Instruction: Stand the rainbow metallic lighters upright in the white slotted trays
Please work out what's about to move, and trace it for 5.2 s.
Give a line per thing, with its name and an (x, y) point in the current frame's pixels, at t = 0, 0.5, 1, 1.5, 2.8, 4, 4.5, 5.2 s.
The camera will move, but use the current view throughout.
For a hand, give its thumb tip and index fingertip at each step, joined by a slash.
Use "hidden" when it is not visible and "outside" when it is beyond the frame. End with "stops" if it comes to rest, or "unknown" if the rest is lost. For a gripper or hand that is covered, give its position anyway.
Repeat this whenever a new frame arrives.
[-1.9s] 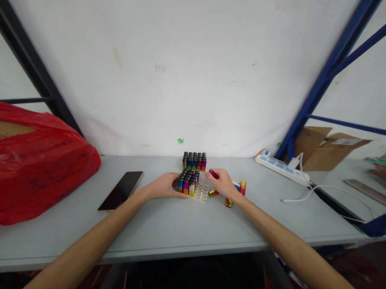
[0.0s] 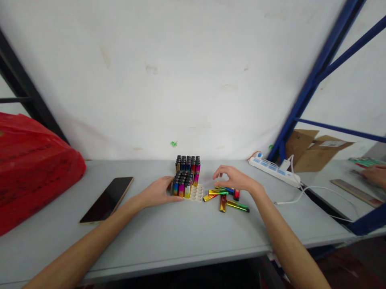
green and gold lighter: (218, 192) (214, 171) (211, 173) (213, 174) (196, 181) stops
silver and gold lighter: (222, 189) (222, 189) (222, 189) hidden hidden (214, 170) (212, 170) (211, 172)
right hand: (214, 185)/(214, 181) (214, 173)/(212, 172) (208, 166)/(206, 173) (206, 172)/(212, 179) (198, 182)/(204, 186) (209, 174)/(209, 170) (209, 169)/(211, 168) (204, 172)/(215, 180)

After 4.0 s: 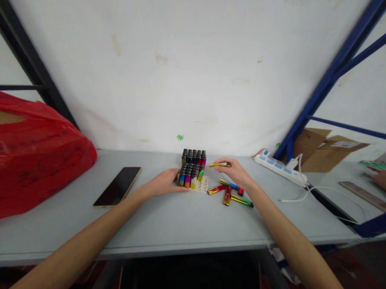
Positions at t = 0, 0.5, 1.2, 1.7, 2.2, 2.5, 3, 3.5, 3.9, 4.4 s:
silver and gold lighter: (220, 165) (217, 164) (217, 166) (216, 167) (217, 168) (207, 178) (201, 176) stops
red and gold lighter: (216, 189) (216, 189) (216, 189) (216, 189) (216, 189) (216, 189) (216, 189) (215, 186) (219, 171) (217, 162)
right hand: (214, 168)/(214, 164) (215, 163)/(216, 163) (209, 165)/(220, 175) (208, 165)/(217, 175) (209, 165)/(215, 174) (204, 172)/(208, 179) (196, 177)/(203, 181) (213, 192)/(215, 187) (214, 169)/(215, 171) (213, 161)/(214, 168)

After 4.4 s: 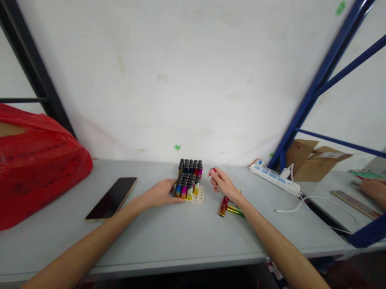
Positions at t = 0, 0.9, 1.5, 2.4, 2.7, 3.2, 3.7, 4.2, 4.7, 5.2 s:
red and gold lighter: (213, 173) (209, 189) (198, 189) (196, 190) (196, 190) (196, 190) (196, 190) (196, 190) hidden hidden
blue and gold lighter: hidden hidden hidden (224, 192) (224, 174) (210, 176) (208, 186) (207, 177) (199, 191) (196, 193)
right hand: (210, 171)/(211, 178) (204, 182)/(209, 190) (194, 192)/(200, 195) (222, 191)/(225, 191) (219, 173)/(218, 174) (207, 175)/(207, 182) (205, 179)/(210, 192) (204, 178)/(202, 184) (194, 192)/(201, 192) (192, 194)/(199, 194)

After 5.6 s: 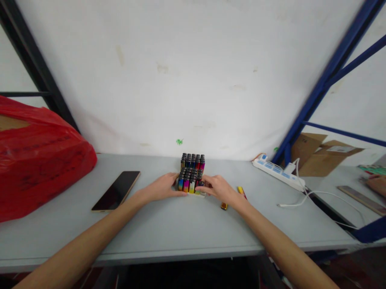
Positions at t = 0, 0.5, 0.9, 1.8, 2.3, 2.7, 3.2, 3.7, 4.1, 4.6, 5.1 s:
red and gold lighter: (242, 193) (242, 193) (243, 193) (221, 167) (220, 169) (218, 172) (210, 176) (205, 179) stops
green and gold lighter: (238, 204) (238, 204) (238, 204) (238, 204) (238, 204) (238, 204) (238, 204) (238, 204) (240, 203) (231, 168) (220, 172)
right hand: (194, 188)/(200, 187) (222, 170)/(227, 177) (241, 196)/(240, 187) (218, 167)/(215, 164) (212, 168)/(217, 176) (210, 172)/(216, 180) (207, 173)/(212, 182) (205, 181)/(207, 182) (236, 204)/(237, 197) (226, 169)/(223, 169) (216, 166)/(217, 176)

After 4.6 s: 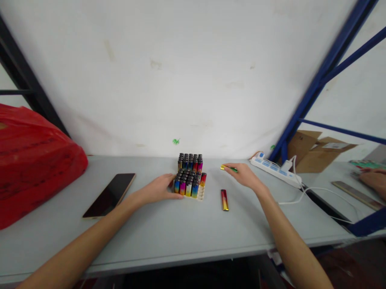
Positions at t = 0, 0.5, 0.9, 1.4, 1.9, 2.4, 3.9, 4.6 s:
green and gold lighter: (230, 169) (219, 173) (213, 172) (218, 174) (213, 186) (203, 182) stops
red and gold lighter: (224, 200) (224, 200) (224, 200) (224, 200) (224, 200) (224, 200) (216, 176) (207, 185)
right hand: (224, 169)/(222, 169) (215, 166)/(215, 177) (207, 170)/(212, 179) (213, 167)/(219, 180) (208, 181)/(212, 186) (201, 182)/(207, 186) (208, 174)/(218, 183) (204, 178)/(211, 188)

